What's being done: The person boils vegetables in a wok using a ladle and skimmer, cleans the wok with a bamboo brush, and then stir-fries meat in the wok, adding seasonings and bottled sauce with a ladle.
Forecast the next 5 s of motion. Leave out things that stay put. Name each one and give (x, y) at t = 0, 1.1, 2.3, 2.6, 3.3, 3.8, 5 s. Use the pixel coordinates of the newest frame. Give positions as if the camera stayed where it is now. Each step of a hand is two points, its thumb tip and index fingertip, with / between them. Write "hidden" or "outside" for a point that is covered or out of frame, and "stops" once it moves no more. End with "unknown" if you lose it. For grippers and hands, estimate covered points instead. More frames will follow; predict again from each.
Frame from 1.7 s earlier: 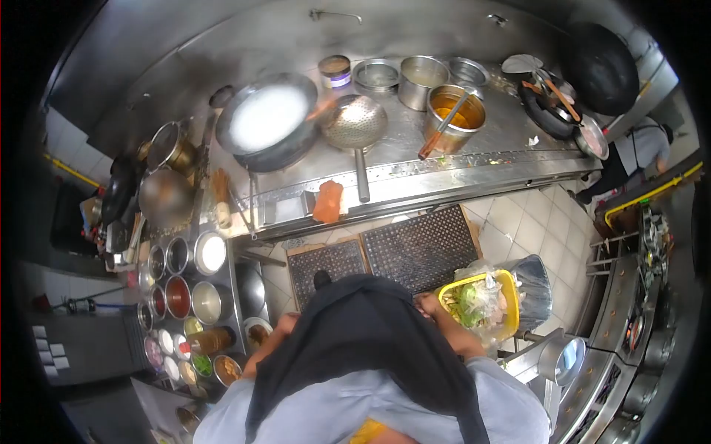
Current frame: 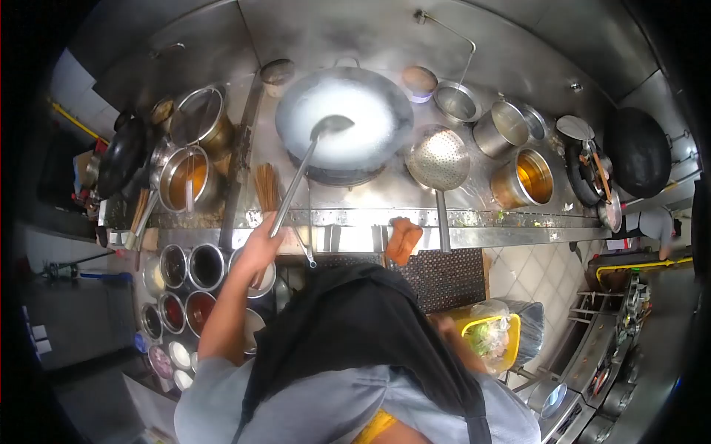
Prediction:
long steel ladle: (298, 178) (322, 146) (321, 153) (306, 144) (305, 183) (305, 179) (305, 177)
left hand: (281, 233)/(276, 213) (315, 178)/(313, 162) (312, 191)/(307, 167) (309, 181)/(299, 163) (307, 236)/(294, 214) stops
right hand: (428, 318)/(429, 315) (432, 313)/(429, 315) (428, 299)/(425, 299) (425, 315)/(424, 313) (420, 287)/(418, 287) (421, 292)/(419, 291) (419, 294)/(417, 295)

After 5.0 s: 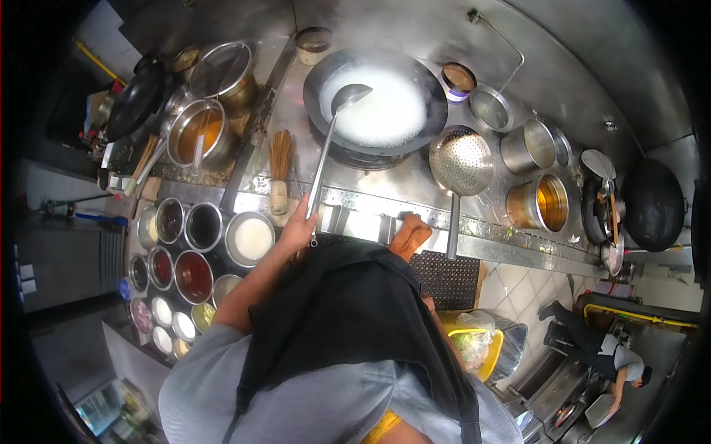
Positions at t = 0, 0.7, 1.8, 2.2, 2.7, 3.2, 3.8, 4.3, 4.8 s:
long steel ladle: (324, 153) (324, 152) (324, 115) (347, 114) (338, 133) (322, 157) (336, 111) (334, 147) (323, 165)
left hand: (316, 217)/(307, 191) (315, 217)/(305, 191) (310, 154)/(305, 132) (345, 143)/(341, 129) (294, 166)/(311, 140) (276, 209)/(282, 180) (324, 149)/(320, 128) (317, 179)/(316, 164) (289, 220)/(291, 189)
right hand: (414, 294)/(411, 294) (413, 294)/(412, 295) (422, 300)/(418, 299) (422, 306)/(417, 309) (421, 298)/(418, 300) (417, 301)/(414, 303) (419, 302)/(418, 298) (421, 301)/(418, 302) (422, 247)/(428, 246)

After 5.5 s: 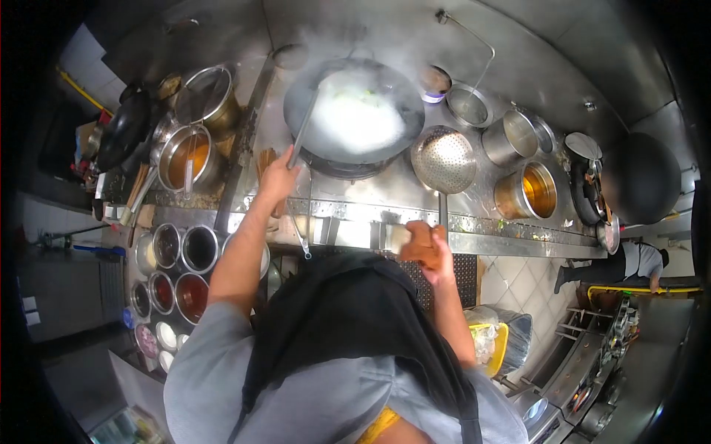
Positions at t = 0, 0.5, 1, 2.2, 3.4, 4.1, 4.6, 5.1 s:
long steel ladle: (301, 133) (308, 163) (307, 130) (306, 162) (305, 168) (305, 164) (297, 164) (295, 190)
large black wok: (353, 111) (353, 111) (353, 111) (353, 111) (353, 111) (353, 111) (355, 112) (368, 130)
orange cloth: (421, 244) (433, 254) (421, 251) (413, 255) (413, 255) (405, 248) (345, 173) (368, 194)
left hand: (298, 169)/(290, 148) (299, 218)/(291, 195) (307, 154)/(308, 144) (284, 203)/(287, 178) (306, 229)/(296, 207) (302, 224)/(291, 202) (291, 239)/(281, 215) (295, 276)/(277, 249)
right hand: (436, 237)/(424, 229) (455, 247)/(425, 237) (440, 240)/(412, 235) (429, 242)/(406, 241) (427, 244)/(410, 241) (421, 230)/(399, 230) (349, 159)/(344, 161) (379, 186)/(375, 181)

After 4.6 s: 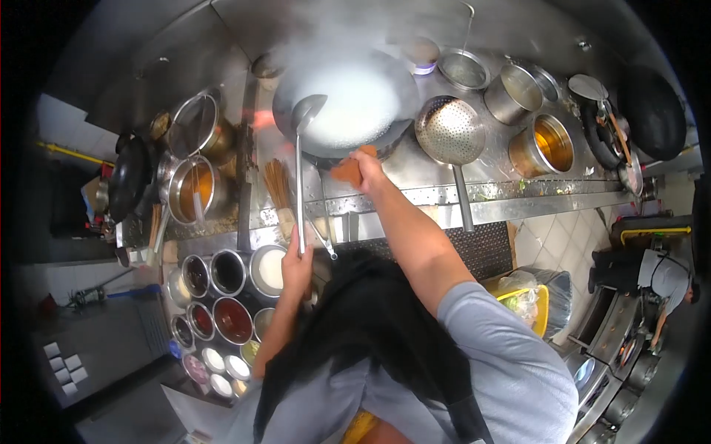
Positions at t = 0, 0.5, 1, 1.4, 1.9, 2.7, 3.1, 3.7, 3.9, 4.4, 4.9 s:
long steel ladle: (299, 172) (301, 200) (348, 180) (511, 92) (272, 145) (542, 149) (548, 159) (462, 120) (366, 127) (472, 80) (503, 86)
large black wok: (345, 104) (362, 120) (409, 146) (422, 114) (356, 126) (346, 102) stops
orange cloth: (351, 168) (383, 187) (428, 219) (457, 214) (393, 201) (502, 246) (501, 315) (505, 259) (499, 246) (503, 285) (510, 275)
green broccoli pieces: hidden hidden (371, 141) (446, 141) (454, 136) stops
left hand: (311, 247)/(295, 226) (319, 284)/(297, 261) (299, 267)/(307, 216) (461, 103)/(495, 68) (237, 211)/(242, 173) (522, 177)/(523, 155) (535, 180)/(533, 162) (443, 161)/(435, 142) (354, 183)/(351, 153) (471, 97)/(472, 95) (501, 94)/(501, 94)
right hand: (351, 153)/(347, 156) (386, 174)/(382, 170) (438, 202)/(426, 201) (467, 199)/(449, 204) (394, 187)/(384, 185) (516, 231)/(502, 226) (516, 301)/(506, 306) (510, 252)/(508, 245) (505, 239)/(502, 233) (504, 275)/(502, 272) (507, 306)/(501, 306)

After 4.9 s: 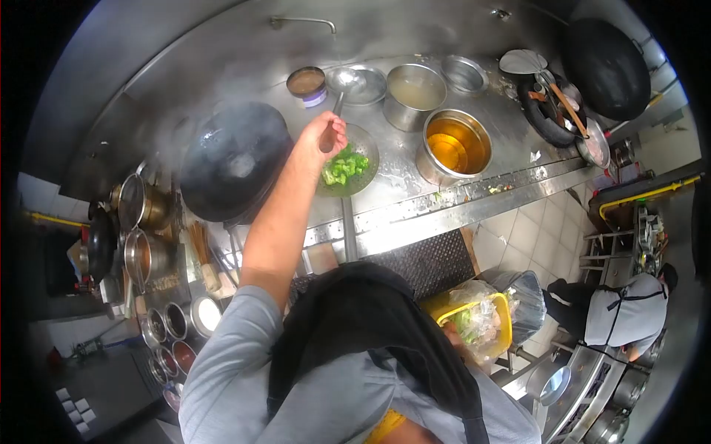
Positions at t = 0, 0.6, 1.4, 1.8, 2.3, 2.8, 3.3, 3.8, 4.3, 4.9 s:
long steel ladle: (338, 108) (291, 125) (210, 380) (229, 422) (226, 423) (212, 416) (179, 313) (180, 296) (206, 406) (204, 376)
orange cloth: (429, 300) (441, 285) (393, 296) (367, 319) (366, 325) (314, 315) (304, 288) (296, 287) (254, 328) (229, 326)
left hand: (338, 118)/(334, 119) (284, 153)/(283, 153) (253, 419)/(232, 401) outside/(250, 437) outside/(245, 437) outside/(233, 436) (205, 362)/(197, 338) (204, 342)/(198, 318) outside/(230, 432) (234, 407)/(217, 395)
right hand: (442, 328)/(438, 327) (440, 277)/(438, 273) (382, 292)/(382, 291) (354, 324)/(356, 322) (355, 325)/(356, 321) (304, 310)/(301, 301) (298, 286)/(295, 273) (289, 283)/(288, 269) (245, 322)/(243, 314) (220, 320)/(222, 311)

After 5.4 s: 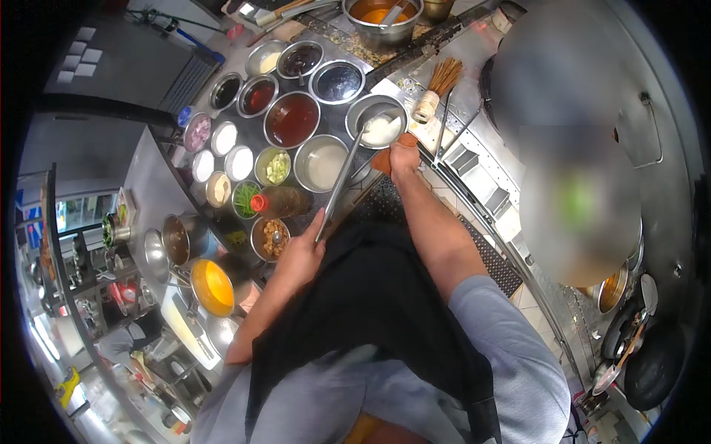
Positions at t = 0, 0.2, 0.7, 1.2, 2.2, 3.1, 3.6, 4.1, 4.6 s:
long steel ladle: (345, 169) (341, 167) (325, 166) (331, 162) (551, 119) (537, 94) (529, 74) (518, 87) (520, 83)
orange cloth: (388, 157) (388, 156) (389, 158) (414, 178) (515, 217) (515, 217) (515, 217) (514, 217) (551, 193)
perforated steel skimmer: (575, 206) (575, 206) (575, 206) (575, 206) (575, 206) (598, 138) (607, 205) (592, 196) (592, 196)
green broccoli pieces: (575, 204) (575, 204) (575, 204) (575, 204) (575, 204) (601, 136) (564, 104) stops
left hand: (324, 241)/(321, 206) (324, 235)/(322, 201) (302, 214)/(306, 185) (299, 211)/(303, 187) (523, 139)/(528, 120) (512, 111)/(513, 95) (502, 92)/(510, 75) (492, 118)/(494, 97) (484, 128)/(488, 99)
right hand: (395, 142)/(401, 141) (394, 142)/(401, 140) (395, 144)/(403, 141) (416, 160)/(420, 158) (546, 252)/(558, 254) (566, 199)/(573, 199) (561, 236)/(563, 238) (515, 228)/(524, 224) (565, 190)/(548, 173)

